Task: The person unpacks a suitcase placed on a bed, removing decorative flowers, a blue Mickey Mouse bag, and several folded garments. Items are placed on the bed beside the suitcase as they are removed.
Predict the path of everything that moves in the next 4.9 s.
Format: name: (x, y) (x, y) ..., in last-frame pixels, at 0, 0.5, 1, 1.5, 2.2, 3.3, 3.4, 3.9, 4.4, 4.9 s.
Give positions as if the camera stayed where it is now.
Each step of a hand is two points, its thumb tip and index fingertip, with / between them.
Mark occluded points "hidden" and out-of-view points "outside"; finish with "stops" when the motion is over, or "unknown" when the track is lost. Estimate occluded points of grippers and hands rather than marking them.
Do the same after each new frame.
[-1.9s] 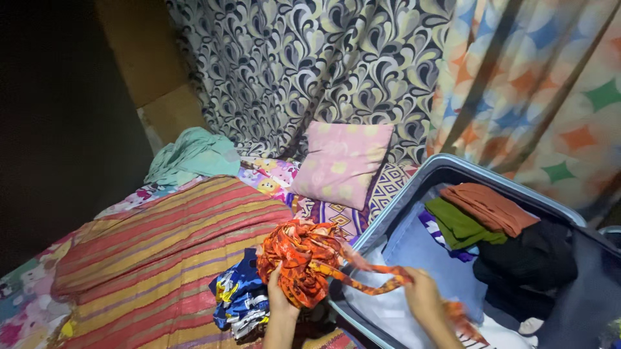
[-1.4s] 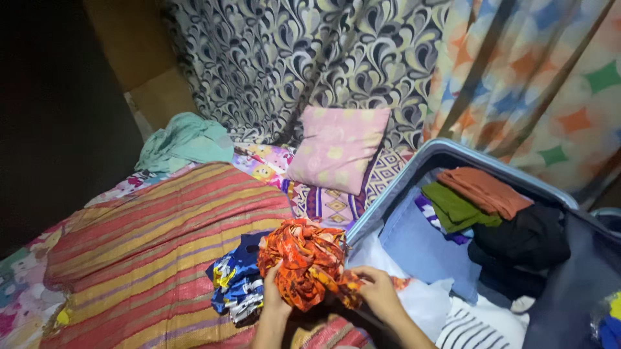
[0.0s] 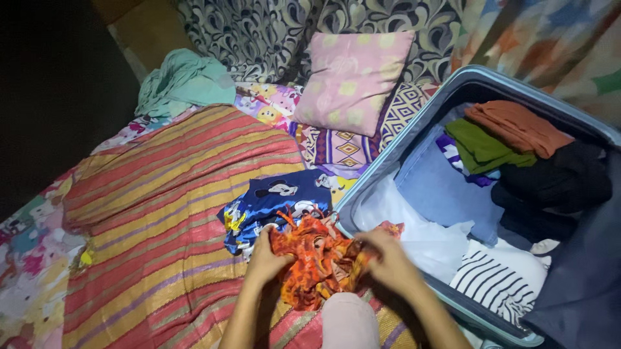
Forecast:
stack of folded rust, green and purple shirts: (503, 138) (503, 138) (503, 138) (503, 138) (503, 138) (503, 138) (498, 131) (472, 148) (456, 176) (448, 183)
left hand: (292, 256)/(271, 225) (328, 255)/(317, 221) (346, 242)/(329, 206) (418, 255)/(418, 216) (440, 228)/(443, 190) (426, 198)/(422, 177) (426, 200)/(422, 179) (399, 152)/(410, 168) (428, 179)/(427, 188) (418, 194)/(417, 194)
right hand: (370, 255)/(358, 235) (352, 249)/(343, 244) (359, 273)/(354, 242) (464, 250)/(463, 228) (491, 233)/(514, 194) (472, 157)/(474, 135) (473, 155)/(475, 136) (450, 192)/(453, 167) (446, 234)/(441, 207) (465, 199)/(458, 201)

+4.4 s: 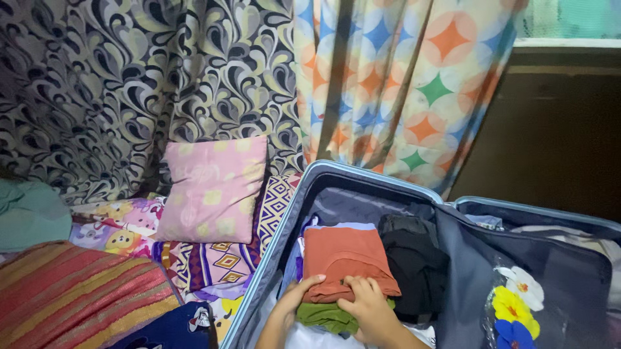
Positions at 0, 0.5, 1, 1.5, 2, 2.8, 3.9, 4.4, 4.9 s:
stack of folded rust, green and purple shirts: (343, 269) (338, 283) (327, 284) (273, 289) (228, 286) (173, 242) (207, 289) stops
left hand: (321, 277)/(325, 282) (316, 299)/(317, 294) (294, 314)/(312, 297) (241, 330)/(267, 313) (203, 324)/(229, 309) (165, 270)/(179, 258) (328, 313)/(305, 271) outside/(410, 319) outside/(462, 344)
right hand: (355, 333)/(341, 305) (356, 300)/(352, 299) (384, 279)/(355, 279) (354, 271)/(319, 275) (313, 273)/(292, 268) (281, 277)/(281, 261) (346, 326)/(346, 284) outside/(503, 313) outside

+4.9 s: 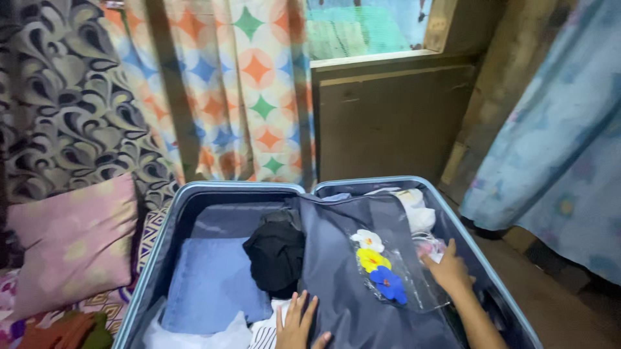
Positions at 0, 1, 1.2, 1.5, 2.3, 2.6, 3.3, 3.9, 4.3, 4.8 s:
clear packet of decorative flowers: (376, 264) (388, 226) (414, 220) (444, 215) (429, 264) (433, 268) (424, 267) stops
grey suitcase divider flap: (364, 276) (363, 280) (361, 270) (339, 273) (347, 277) (341, 276) (342, 255) stops
left hand: (329, 336)/(315, 298) (336, 345)/(348, 331) (314, 321)/(316, 312) (266, 319)/(265, 311) outside/(306, 310) (286, 342)/(295, 318) (257, 332)/(245, 300) (251, 348)/(237, 320) stops
right hand: (420, 255)/(453, 239) (409, 247)/(397, 230) (432, 236)/(425, 217) (460, 235)/(453, 213) (402, 273)/(409, 268) (389, 272)/(398, 258) (276, 289)/(269, 257) (273, 258)/(260, 233) (278, 283)/(264, 234) (273, 259)/(250, 244)

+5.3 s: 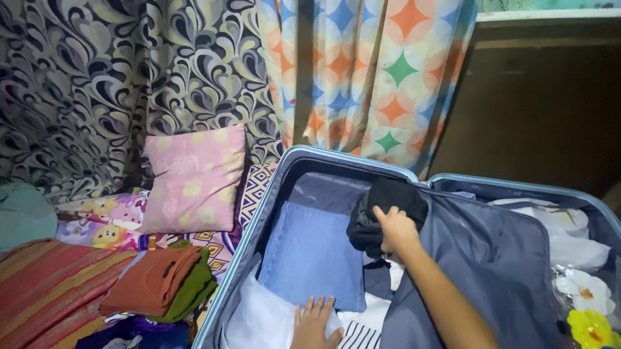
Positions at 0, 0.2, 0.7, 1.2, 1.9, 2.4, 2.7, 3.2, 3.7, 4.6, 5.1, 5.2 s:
folded black clothes: (386, 217) (393, 212) (387, 216) (384, 230) (390, 232) (387, 229) (393, 230) (390, 211) (333, 233) (278, 267) stops
left hand: (342, 332)/(329, 297) (351, 321)/(333, 298) (355, 287)/(351, 280) (357, 320)/(355, 294) (358, 323)/(357, 294) (361, 300)/(366, 265) (373, 302)/(369, 269) (378, 285)/(375, 270) (327, 234)/(343, 226) (287, 234)/(304, 223) unknown
right hand: (388, 243)/(375, 209) (390, 233)/(387, 198) (381, 242)/(386, 201) (377, 280)/(370, 228) (376, 254)/(375, 220) (384, 253)/(369, 214) (398, 221)/(394, 196) (425, 188)/(425, 180) (387, 221)/(372, 220) (393, 245)/(384, 226) (383, 278)/(370, 246) (382, 281)/(370, 251)

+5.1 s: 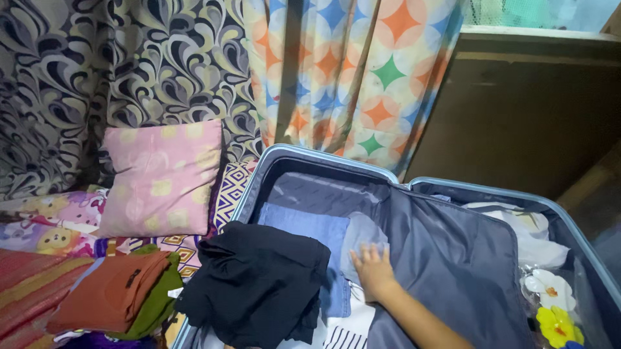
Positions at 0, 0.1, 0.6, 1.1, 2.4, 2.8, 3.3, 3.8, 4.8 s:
grey suitcase divider flap: (451, 271) (451, 271) (451, 271) (451, 271) (451, 271) (451, 271) (451, 271) (451, 271) (493, 305)
folded black clothes: (261, 289) (261, 289) (260, 294) (234, 314) outside outside outside stops
right hand: (368, 285)/(354, 252) (365, 288)/(353, 257) (370, 299)/(358, 257) (341, 318)/(333, 283) (342, 313)/(333, 281) (344, 311)/(337, 282) (344, 307)/(338, 281) (357, 292)/(354, 274) (465, 304)/(460, 277)

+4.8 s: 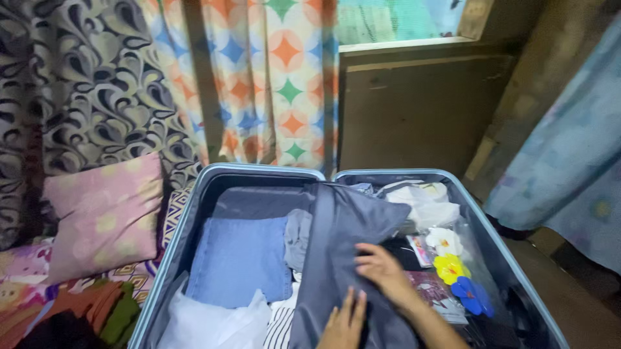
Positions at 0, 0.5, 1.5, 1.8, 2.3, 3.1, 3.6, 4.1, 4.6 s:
grey suitcase divider flap: (344, 257) (355, 252) (289, 270) (281, 262) (293, 259) (282, 268) (288, 265) (323, 269) (325, 278)
left hand: (356, 322)/(360, 295) (343, 339)/(350, 330) (240, 304)/(236, 299) (237, 303)/(226, 299) (290, 317)/(276, 288) (279, 326)/(254, 294) (301, 320)/(295, 305) (305, 331)/(293, 295) (265, 335)/(249, 307)
right hand: (363, 271)/(360, 250) (339, 295)/(331, 270) (406, 262)/(405, 257) (416, 274)/(420, 273) (427, 276)/(432, 267) (408, 273)/(415, 253) (352, 298)/(345, 252) (388, 283)/(380, 273) (405, 251)/(397, 245)

